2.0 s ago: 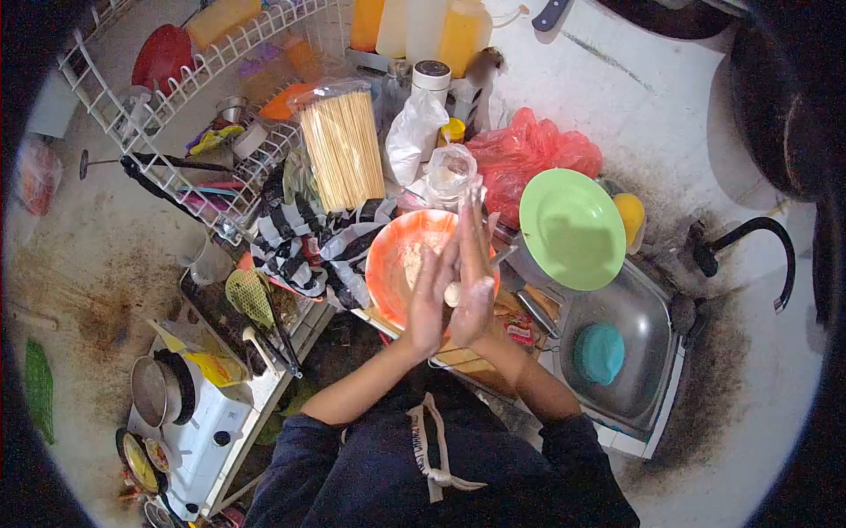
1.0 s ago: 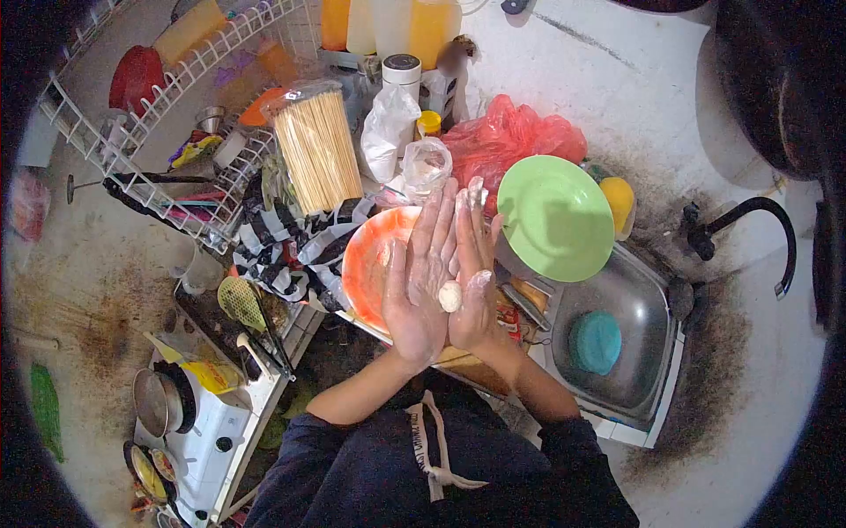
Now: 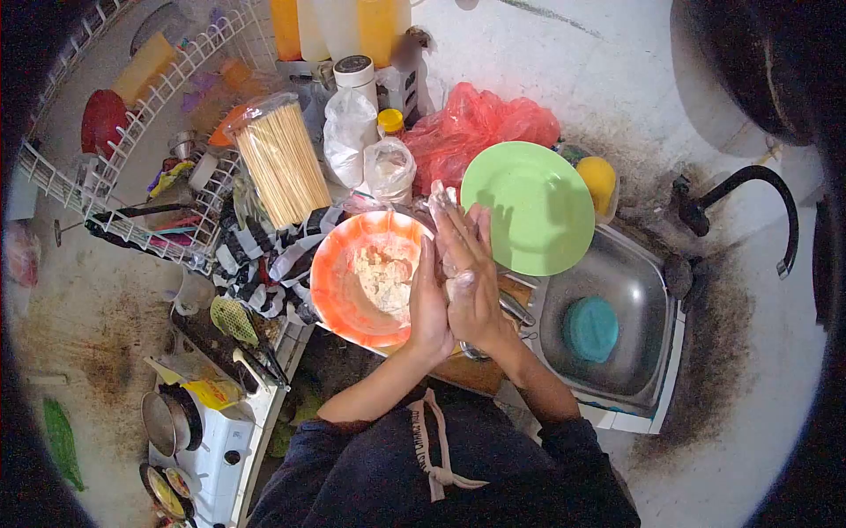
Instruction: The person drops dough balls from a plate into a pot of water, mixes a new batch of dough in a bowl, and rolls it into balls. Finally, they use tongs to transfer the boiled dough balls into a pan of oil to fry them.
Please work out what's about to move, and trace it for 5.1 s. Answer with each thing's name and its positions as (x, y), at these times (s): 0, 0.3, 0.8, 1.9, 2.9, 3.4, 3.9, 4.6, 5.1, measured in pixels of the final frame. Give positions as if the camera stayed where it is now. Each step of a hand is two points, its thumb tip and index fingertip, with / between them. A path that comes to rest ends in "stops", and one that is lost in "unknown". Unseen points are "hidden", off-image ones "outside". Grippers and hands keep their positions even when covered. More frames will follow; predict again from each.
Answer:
small dough ball: (424, 278) (427, 275) (442, 282) (515, 211) stops
small dough ball: hidden hidden hidden hidden hidden (375, 257) (375, 259) (400, 252) (349, 280)
left hand: (425, 240)/(456, 221) (391, 223)/(425, 195) (389, 232)/(423, 191) (341, 271)/(340, 242) (368, 298)/(359, 258) (380, 287)/(363, 245) (369, 278)/(361, 253) (357, 295)/(350, 269) (314, 232)/(342, 206)
right hand: (468, 270)/(444, 199) (447, 289)/(447, 245) (448, 302)/(440, 272) (422, 263)/(419, 253) (389, 270)/(384, 256) (387, 261)/(377, 244) (385, 268)/(376, 247) (410, 263)/(397, 246) (360, 294)/(347, 264)

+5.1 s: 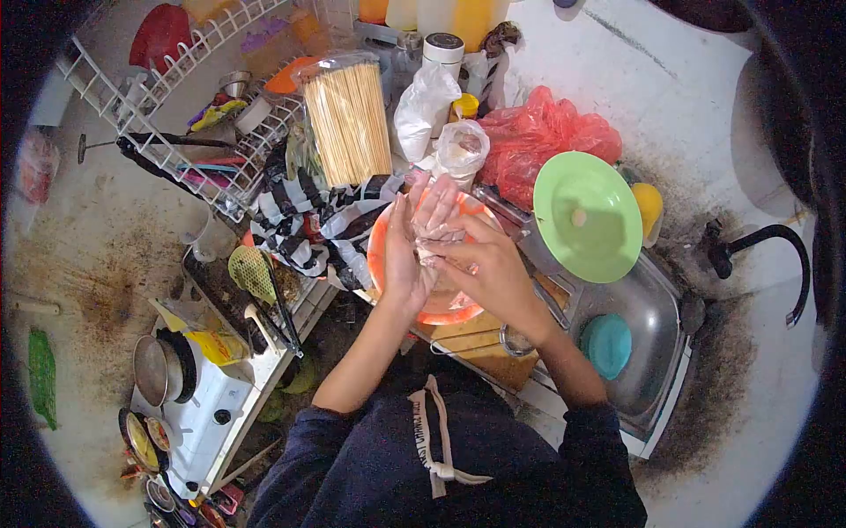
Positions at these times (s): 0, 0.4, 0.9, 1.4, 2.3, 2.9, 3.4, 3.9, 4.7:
small dough ball: (426, 249) hidden hidden hidden hidden hidden (454, 277) (467, 270) (503, 272)
left hand: (396, 194)/(427, 174) (437, 219)/(477, 193) (417, 209)/(454, 177) (444, 221)/(487, 197) (411, 200)/(454, 158) (445, 204)/(476, 168) unknown
right hand: (439, 266)/(430, 233) (409, 231)/(449, 175) (421, 277)/(427, 203) (445, 221)/(497, 205) (441, 283)/(457, 199) (453, 245)/(481, 173) (467, 272)/(489, 188) (498, 260)/(520, 170) (508, 239)/(566, 186)

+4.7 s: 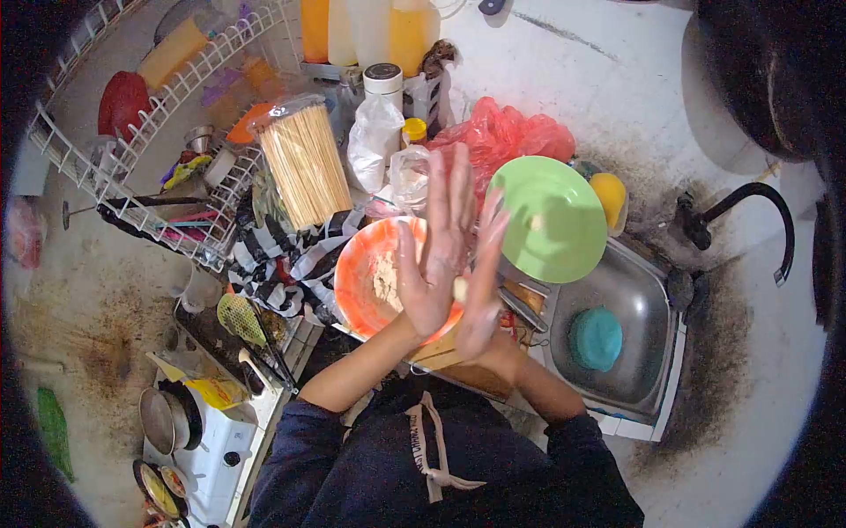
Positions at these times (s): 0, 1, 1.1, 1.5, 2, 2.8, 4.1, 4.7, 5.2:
small dough ball: (460, 289) (529, 242) (535, 238) (554, 224) stops
small dough ball: hidden hidden hidden hidden hidden (410, 269) (384, 276) hidden hidden
left hand: (412, 227)/(452, 161) (584, 168)/(592, 169) (580, 156)/(589, 156) (531, 105)/(546, 105) (386, 265)/(384, 227) (402, 288)/(397, 258) (365, 231)/(397, 208) (346, 235)/(382, 196) (365, 241)/(397, 199)
right hand: (446, 261)/(499, 198) (611, 176)/(620, 147) (608, 174)/(615, 140) (621, 163)/(616, 131) (440, 272)/(431, 252) (411, 275)/(409, 258) (394, 292)/(389, 275) (368, 312)/(367, 241) (394, 246)/(448, 223)

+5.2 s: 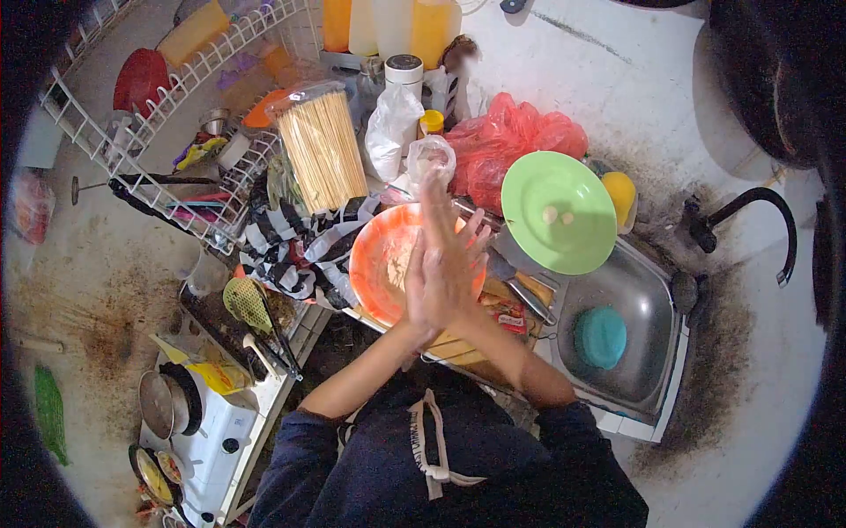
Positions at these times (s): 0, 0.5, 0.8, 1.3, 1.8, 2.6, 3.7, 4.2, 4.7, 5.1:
small dough ball: hidden hidden hidden hidden (389, 275) (408, 254) hidden hidden hidden (418, 275)
left hand: (388, 220)/(420, 182) (367, 211)/(408, 167) (396, 224)/(428, 185) (397, 236)/(425, 211) (353, 231)/(376, 199) (375, 213)/(401, 192) (366, 217)/(395, 190) (374, 230)/(400, 203) (358, 222)/(389, 181) (359, 225)/(398, 184)
right hand: (414, 227)/(468, 209) (398, 284)/(407, 210) (387, 309)/(395, 225) (374, 288)/(385, 214) (425, 157)/(426, 155) (428, 191)/(422, 186) (391, 262)/(393, 214) (375, 267)/(380, 204) (389, 272)/(396, 200) (409, 254)/(425, 196)

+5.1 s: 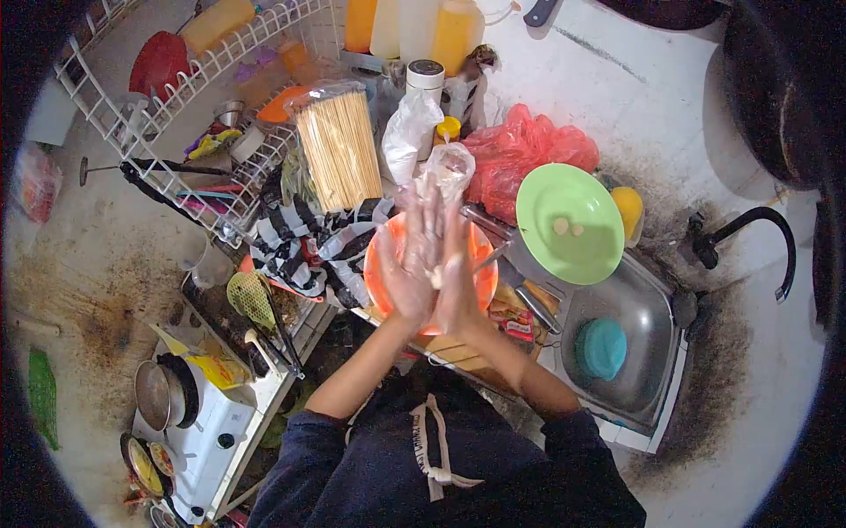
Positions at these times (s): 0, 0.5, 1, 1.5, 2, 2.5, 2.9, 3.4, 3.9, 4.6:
small dough ball: (438, 277) (443, 277) (448, 277) (453, 277) (470, 279) (507, 269) (580, 251) (578, 247) stops
left hand: (383, 224)/(421, 187) (415, 235)/(445, 213) (386, 241)/(418, 206) (386, 232)/(443, 193) (426, 234)/(468, 205) (486, 216)/(507, 176) (573, 197)/(590, 181) (594, 163)/(609, 156) (589, 191)/(590, 176) (560, 237)/(568, 219)
right hand: (432, 256)/(448, 200) (398, 252)/(432, 214) (417, 302)/(426, 222) (440, 255)/(461, 196) (452, 264)/(468, 197) (520, 265)/(528, 181) (611, 231)/(617, 173) (625, 226)/(633, 200) (583, 255)/(586, 236) (580, 257)/(581, 240)

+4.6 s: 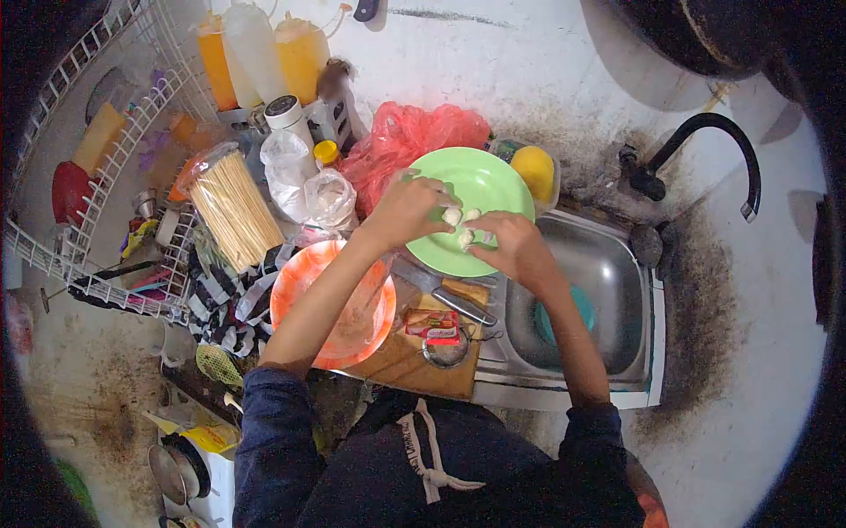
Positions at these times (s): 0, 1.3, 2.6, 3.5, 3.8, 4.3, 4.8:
left hand: (449, 231)/(455, 207) (432, 212)/(437, 180) (185, 393)/(186, 353) outside/(253, 521) outside outside/(224, 517) (222, 495)/(224, 472)
right hand: (475, 246)/(472, 227) (484, 217)/(475, 196) unknown

